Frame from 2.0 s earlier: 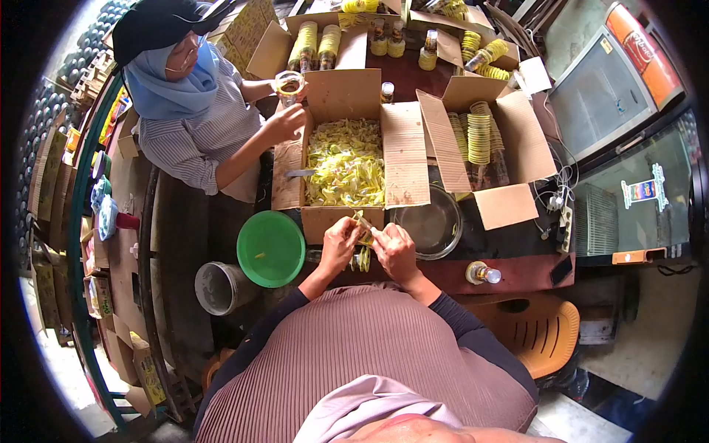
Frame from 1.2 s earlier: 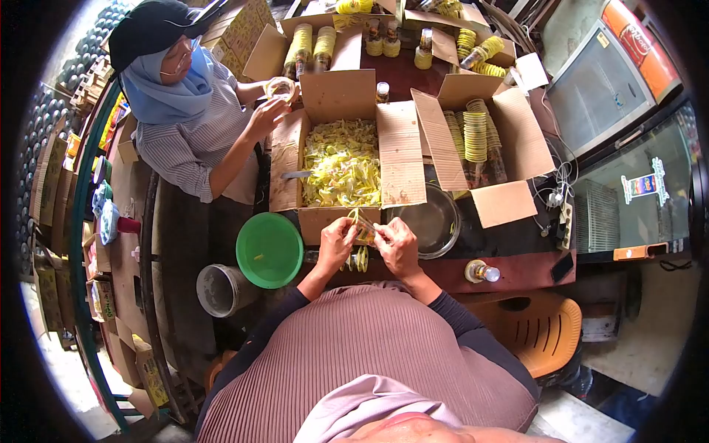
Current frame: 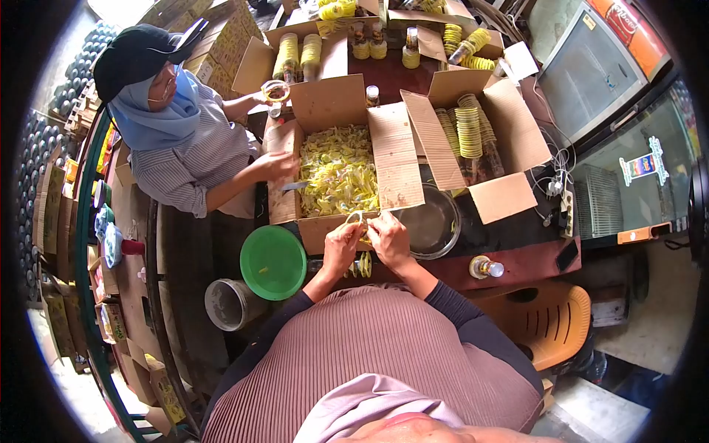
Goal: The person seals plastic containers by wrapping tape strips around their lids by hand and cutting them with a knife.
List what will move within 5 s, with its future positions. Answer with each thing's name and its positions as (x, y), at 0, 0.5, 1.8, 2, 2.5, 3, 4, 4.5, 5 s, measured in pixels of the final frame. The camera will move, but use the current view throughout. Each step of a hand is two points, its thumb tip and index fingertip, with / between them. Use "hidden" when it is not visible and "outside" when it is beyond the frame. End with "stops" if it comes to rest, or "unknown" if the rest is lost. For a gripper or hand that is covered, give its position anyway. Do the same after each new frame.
clear printed plastic cup with yellow rim: (360, 229) (357, 229) (357, 229) (360, 231) (360, 231) (356, 231) (351, 249) (362, 264) (365, 269)
left hand: (361, 230)/(360, 226) (351, 226)/(349, 223) (353, 231)/(350, 226) (354, 230)/(352, 226) (351, 229)/(351, 226) (354, 228)/(353, 227) (341, 239)/(337, 240) (356, 252)/(353, 251) (360, 258)/(355, 256)
right hand: (370, 228)/(371, 224) (369, 225)/(371, 221) (367, 234)/(368, 227) (368, 227)/(369, 221) (375, 226)/(376, 222) (363, 233)/(364, 226) (390, 265)/(392, 259) (394, 261)/(397, 256) (394, 260)/(397, 255)

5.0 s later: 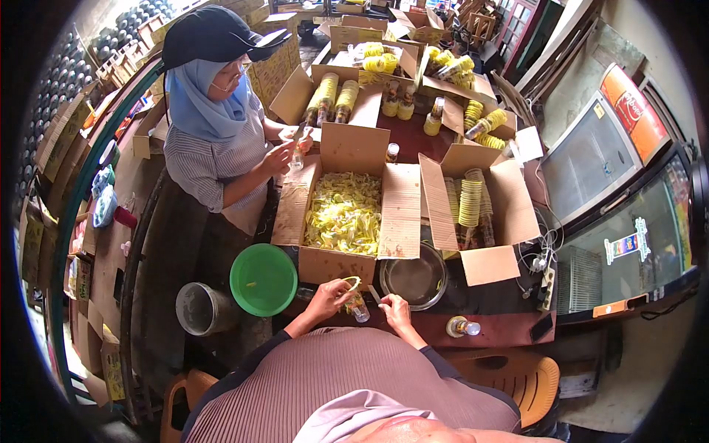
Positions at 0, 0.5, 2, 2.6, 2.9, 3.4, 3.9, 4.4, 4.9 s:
clear printed plastic cup with yellow rim: (356, 303) (354, 301) (345, 303) (347, 307) (331, 294) (322, 260) (292, 235) (314, 234) (334, 229)
left hand: (353, 293)/(349, 291) (351, 291)/(348, 288) (353, 277)/(357, 283) (359, 285)/(360, 292) (343, 270)/(349, 275) (328, 240)/(335, 242) (289, 229)/(301, 223) (309, 226)/(322, 225) (321, 234)/(330, 234)
right hand: (380, 304)/(384, 300) (376, 309)/(381, 305) (362, 294)/(366, 297) (366, 296)/(369, 305) (356, 282)/(355, 282) (367, 244)/(359, 258) (336, 239)/(331, 248) (333, 244)/(338, 246) (345, 241)/(344, 244)

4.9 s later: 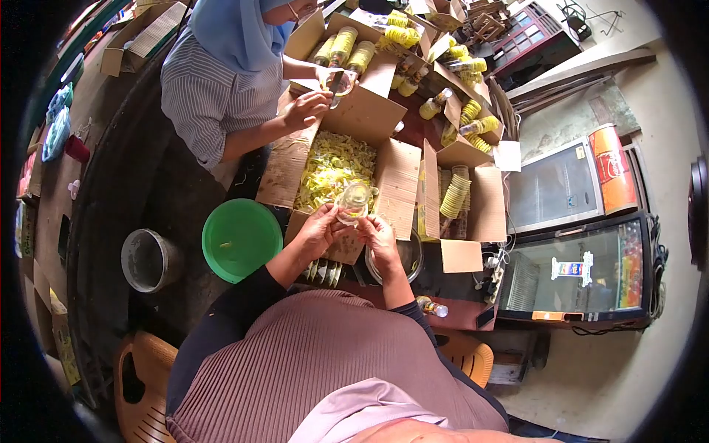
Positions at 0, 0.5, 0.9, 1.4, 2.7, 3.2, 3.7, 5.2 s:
clear printed plastic cup with yellow rim: (353, 204) (353, 239) (352, 256) (365, 263) (437, 308) stops
left hand: (335, 206)/(344, 207) (340, 216)/(346, 219) (346, 229)/(352, 232) (356, 238)/(357, 240) (384, 256)/(382, 253) (377, 253)/(375, 251) (393, 247)/(390, 245) (306, 278)/(309, 268)
right hand: (362, 218)/(358, 220) (370, 238)/(366, 238) (375, 244)/(374, 244) (380, 253)/(380, 246) (438, 308)/(446, 307) (442, 298)/(442, 298) (442, 295)/(460, 286) (366, 229)/(372, 220)

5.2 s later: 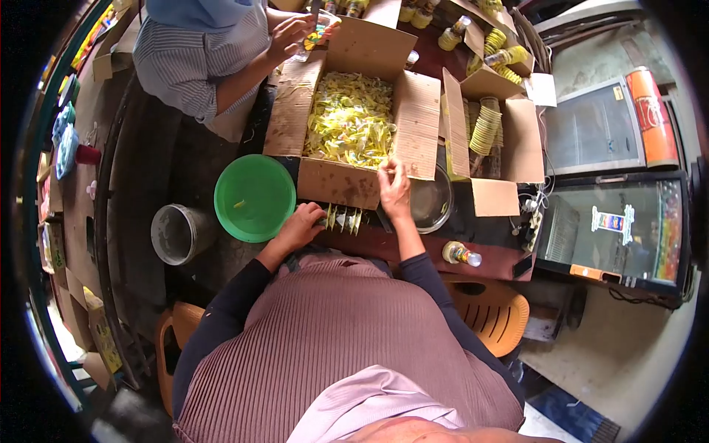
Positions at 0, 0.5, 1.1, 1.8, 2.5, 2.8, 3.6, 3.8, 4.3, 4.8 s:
clear printed plastic cup with yellow rim: (354, 223) (354, 224) (381, 233) (433, 226) (393, 234) (376, 228) stops
clear printed plastic cup with yellow rim: (342, 220) (342, 220) (342, 220) (362, 214) (374, 218) (378, 218) (361, 204) (360, 205) (371, 221) (360, 223)
left hand: (321, 229)/(324, 217) (333, 233)/(352, 215) (344, 241)/(358, 217) (354, 227)/(361, 206) (367, 241)/(380, 204) (378, 239)/(382, 208) (363, 214)/(362, 197) (363, 220)/(363, 196) (370, 238)/(377, 210) (359, 255)/(370, 220)
right hand: (381, 170)/(388, 159) (357, 224)/(362, 216) (399, 234)/(405, 226) (456, 228)/(458, 223) (417, 238)/(422, 229) (406, 225)/(407, 217) (386, 232)/(391, 229) (385, 233)/(391, 229) (386, 215)/(399, 214) (364, 216)/(372, 211)

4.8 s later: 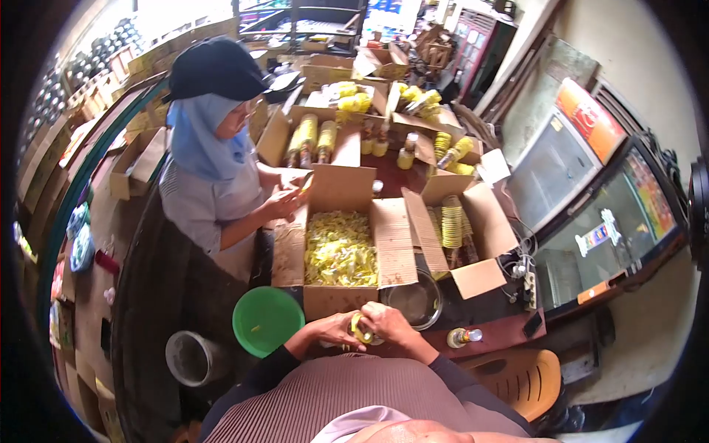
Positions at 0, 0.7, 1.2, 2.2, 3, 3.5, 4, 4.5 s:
small knife: hidden hidden hidden hidden hidden (396, 336) (413, 320) (390, 308)
clear printed plastic cup with yellow rim: (360, 328) (367, 323) (369, 317) (346, 309) (331, 316) (339, 315) (365, 298) (365, 295)
left hand: (362, 349)/(367, 322) (367, 341)/(373, 318) (371, 332)/(368, 309) (359, 324)/(344, 283) (343, 331)/(331, 294) (352, 329)/(338, 293) (373, 307)/(365, 294) (370, 303)/(360, 281)
right hand: (360, 319)/(366, 314) (374, 309)/(372, 317) (374, 292)/(373, 302) (407, 303)/(405, 306) (390, 336)/(395, 336) (394, 337)/(397, 334) (417, 330)/(419, 323) (403, 317)/(403, 311)

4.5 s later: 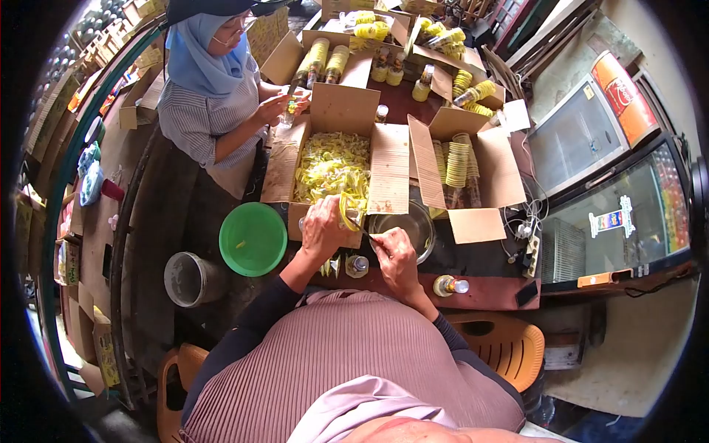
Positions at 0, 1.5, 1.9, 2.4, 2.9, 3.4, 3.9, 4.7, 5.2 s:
small knife: (367, 234) (351, 215) (353, 213) (357, 207) (368, 214) (363, 208) (363, 207) (366, 210) (371, 208)
left hand: (345, 225)/(337, 198) (338, 218)/(331, 200) (343, 213)/(341, 194) (345, 211)/(337, 196) (350, 219)/(345, 202) (351, 220)/(350, 209) (357, 218)/(353, 203) (356, 217)/(348, 201) (360, 222)/(357, 207)
right hand: (376, 245)/(376, 238) (359, 223)/(360, 221) (363, 221)/(363, 218) (367, 214)/(366, 213) (375, 217)/(373, 214) (374, 213)/(372, 211) (377, 211)/(374, 208) (375, 216)/(373, 213) (382, 208)/(381, 207)

